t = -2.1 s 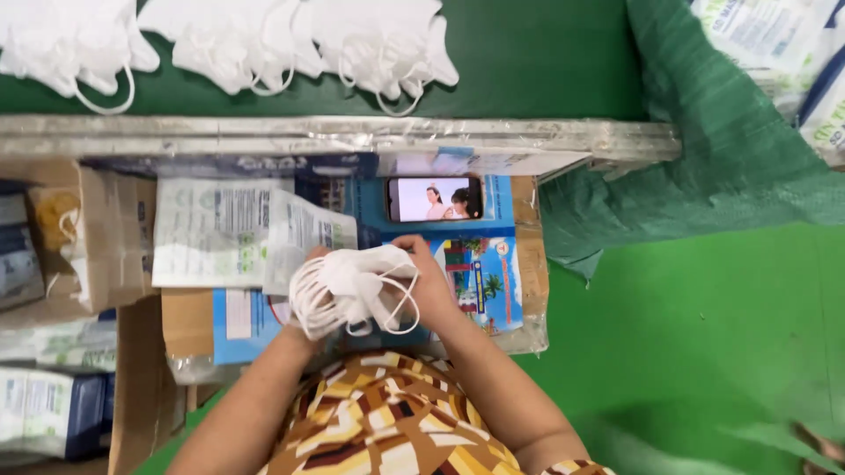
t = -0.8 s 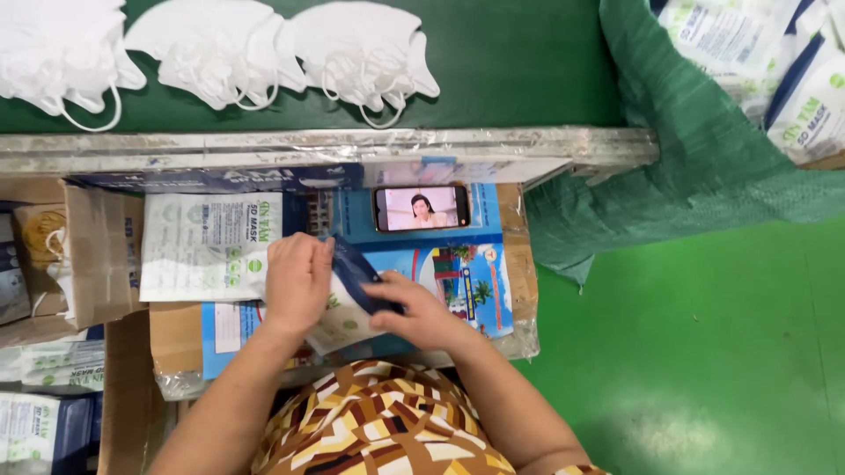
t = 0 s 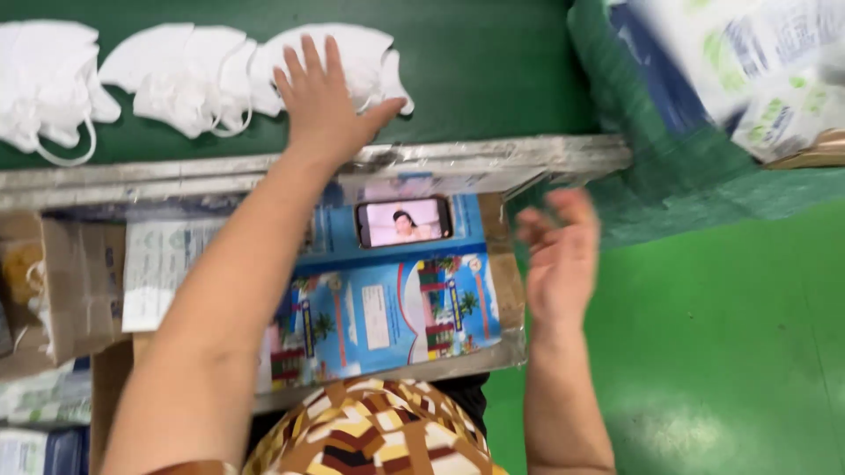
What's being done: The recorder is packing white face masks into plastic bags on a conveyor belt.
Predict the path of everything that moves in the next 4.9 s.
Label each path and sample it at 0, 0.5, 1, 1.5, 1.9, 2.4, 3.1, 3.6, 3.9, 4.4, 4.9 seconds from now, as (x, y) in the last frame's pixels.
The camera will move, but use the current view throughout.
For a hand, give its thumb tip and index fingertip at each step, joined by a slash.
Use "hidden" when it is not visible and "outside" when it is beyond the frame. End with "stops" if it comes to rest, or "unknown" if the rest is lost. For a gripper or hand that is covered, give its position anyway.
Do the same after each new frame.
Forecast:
stack of white face masks: (337, 69) (381, 204) (360, 272) (351, 286) (372, 311) (368, 273) (369, 276) (343, 280) hidden hidden hidden
white and navy plastic mask bag: (172, 270) (172, 270) (172, 270) (172, 270) (172, 270) (193, 258) (295, 259) (300, 295) (313, 333) (322, 319) (331, 333)
left hand: (394, 104)/(337, 34) (350, 231)/(360, 213) (353, 300)/(344, 228) (343, 313)/(352, 246) (298, 282)/(304, 244) (288, 266)/(283, 255) (334, 293)/(322, 291) (309, 272)/(288, 237) (322, 282)/(320, 282) (326, 283)/(319, 278) (338, 310)/(341, 297)
right hand: (576, 225)/(570, 194) (429, 248)/(442, 204) (365, 295)/(372, 261) (348, 322)/(360, 273) (384, 320)/(374, 297) (389, 299)/(370, 269) (351, 272)/(359, 258) (347, 316)/(336, 302) (349, 333)/(344, 325) (355, 313)/(351, 282) (357, 308)/(351, 295)

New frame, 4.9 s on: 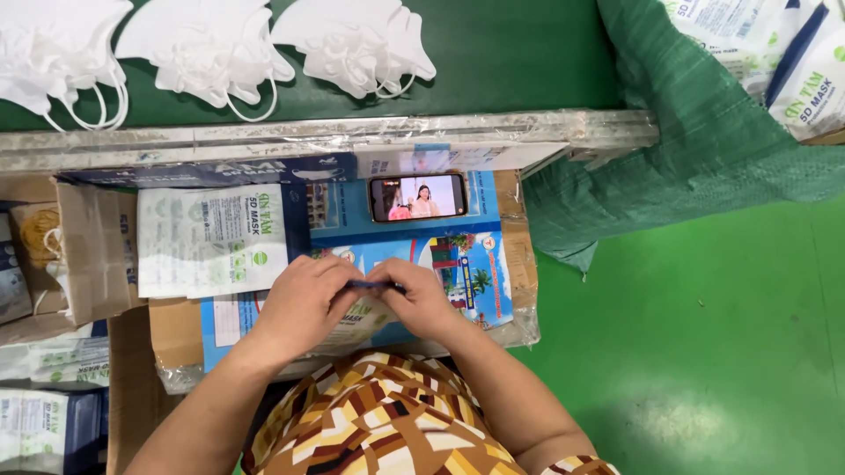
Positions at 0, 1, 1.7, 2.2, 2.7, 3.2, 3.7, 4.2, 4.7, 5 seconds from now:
stack of white face masks: (357, 44) (362, 23) (360, 264) (373, 273) (405, 254) (363, 276) (368, 250) (360, 275) hidden hidden
white and navy plastic mask bag: (351, 317) outside hidden hidden hidden hidden hidden hidden hidden hidden
white and navy plastic mask bag: (222, 241) (222, 241) (222, 241) (222, 241) (241, 258) (248, 249) (286, 258) (325, 314) (333, 319) (346, 314)
left hand: (356, 294)/(359, 281) (391, 65)/(372, 15) (345, 300)/(333, 219) (363, 298)/(383, 248) (310, 262)/(304, 242) (315, 241)/(302, 237) (341, 278)/(328, 278) (325, 259)/(325, 261) (350, 285)/(352, 276) (353, 287)/(353, 278)
right hand: (373, 292)/(367, 280) (489, 240)/(480, 231) (379, 290)/(402, 228) (371, 283)/(363, 254) (413, 270)/(410, 260) (392, 294)/(372, 272) (357, 259)/(360, 244) (365, 300)/(357, 283) (371, 294)/(369, 280) (377, 290)/(375, 288)

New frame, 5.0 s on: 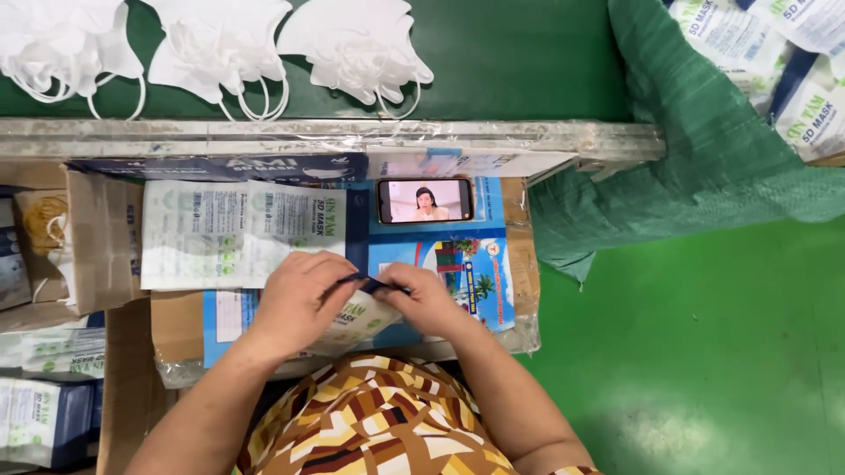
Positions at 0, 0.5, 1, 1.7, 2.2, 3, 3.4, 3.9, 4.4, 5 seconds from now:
stack of white face masks: (357, 46) (357, 44) (368, 42) (395, 284) (440, 329) (351, 330) (374, 262) (361, 278) hidden hidden
white and navy plastic mask bag: (351, 314) (771, 49) outside outside hidden hidden hidden hidden hidden hidden
white and navy plastic mask bag: (306, 230) (306, 230) (306, 230) (306, 230) (292, 225) (282, 234) (285, 252) (328, 315) (343, 313) (611, 99)
left hand: (357, 287)/(357, 278) (365, 75)/(320, 17) (356, 58)/(348, 33) (373, 300)/(391, 235) (351, 252)/(344, 218) (326, 245)/(315, 248) (339, 281)/(329, 283) (324, 261)/(319, 257) (348, 287)/(348, 279) (338, 146)/(312, 96)
right hand: (379, 291)/(377, 288) (608, 202)/(593, 173) (485, 243)/(475, 232) (380, 310)/(418, 241) (429, 295)/(427, 288) (368, 317)/(369, 289) (358, 267)/(364, 251) (365, 309)/(355, 289) (375, 302)/(372, 271) (593, 193)/(581, 171)

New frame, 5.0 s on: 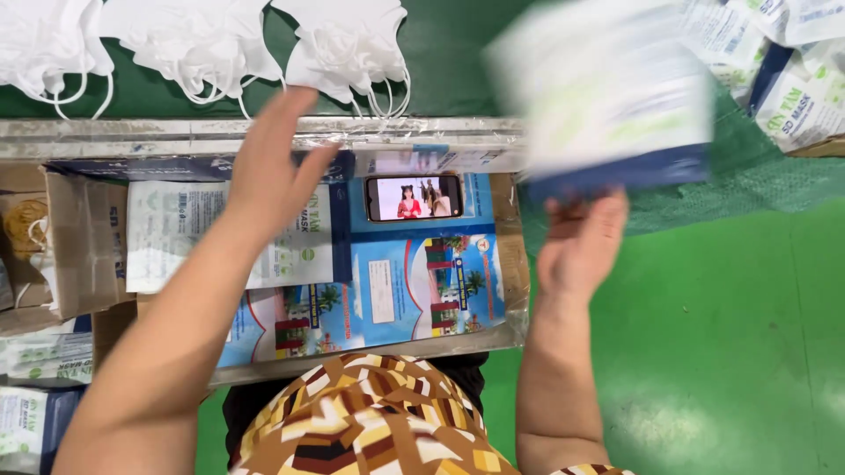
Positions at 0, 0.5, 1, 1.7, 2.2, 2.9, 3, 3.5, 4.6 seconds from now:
stack of white face masks: (346, 45) (377, 26) (362, 262) (375, 281) (387, 288) (369, 294) (348, 300) (370, 268) hidden
white and navy plastic mask bag: (610, 103) outside hidden hidden hidden hidden hidden hidden hidden
white and navy plastic mask bag: (293, 235) (293, 235) (293, 235) (293, 235) (293, 235) (264, 237) (294, 244) (305, 267) (341, 316)
left hand: (335, 147)/(309, 96) (360, 44)/(354, 17) (297, 284)/(276, 221) (354, 296)/(369, 245) (350, 274)/(371, 237) (318, 237)/(307, 242) (338, 263)/(326, 263) (347, 280)/(344, 279) (353, 293)/(346, 284)
right hand: (591, 197)/(579, 175) (499, 244)/(490, 234) (379, 287)/(384, 257) (379, 291)/(417, 238) (404, 302)/(397, 277) (391, 301)/(378, 277) (371, 305)/(368, 268) (359, 301)/(354, 293) (374, 288)/(368, 280)

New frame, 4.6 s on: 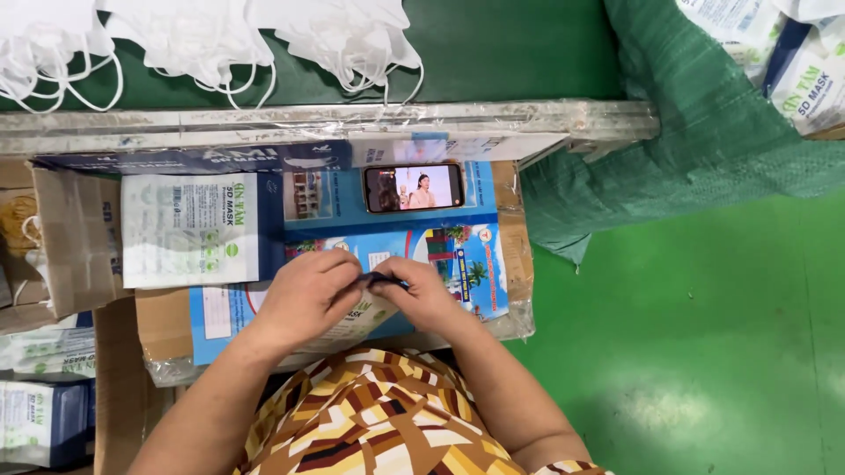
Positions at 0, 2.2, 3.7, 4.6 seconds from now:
stack of white face masks: (338, 37) hidden (398, 261) (359, 261)
white and navy plastic mask bag: (202, 230) hidden (177, 237) (246, 275)
small red and white carton: hidden (480, 235) (474, 264) (474, 264)
right hand: (378, 282)/(372, 274) (479, 244)/(494, 214) (409, 264)/(405, 253) (353, 277)/(355, 260)

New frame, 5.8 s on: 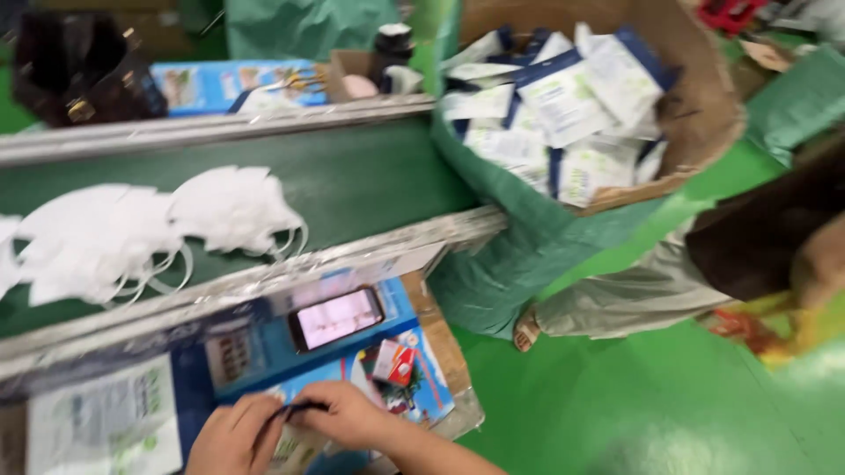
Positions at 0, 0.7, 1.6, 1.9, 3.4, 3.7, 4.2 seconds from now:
stack of white face masks: (238, 211) (238, 211) (288, 354) (269, 409) (268, 390) (274, 395) hidden
white and navy plastic mask bag: (297, 442) (332, 311) hidden hidden hidden hidden hidden
white and navy plastic mask bag: (116, 420) (116, 420) (116, 420) (116, 420) (172, 417) (243, 455) (252, 450)
left hand: (280, 418)/(277, 402) (234, 345)/(215, 319) (244, 386)/(208, 337) (271, 441)/(261, 368) (256, 413)/(249, 417) (236, 405)/(234, 404) (255, 416)/(250, 403)
right hand: (300, 420)/(291, 408) (402, 320)/(395, 319) (318, 364)/(317, 334) (280, 445)/(284, 365) (277, 408)/(278, 403) (290, 431)/(280, 421) (288, 420)/(281, 399)

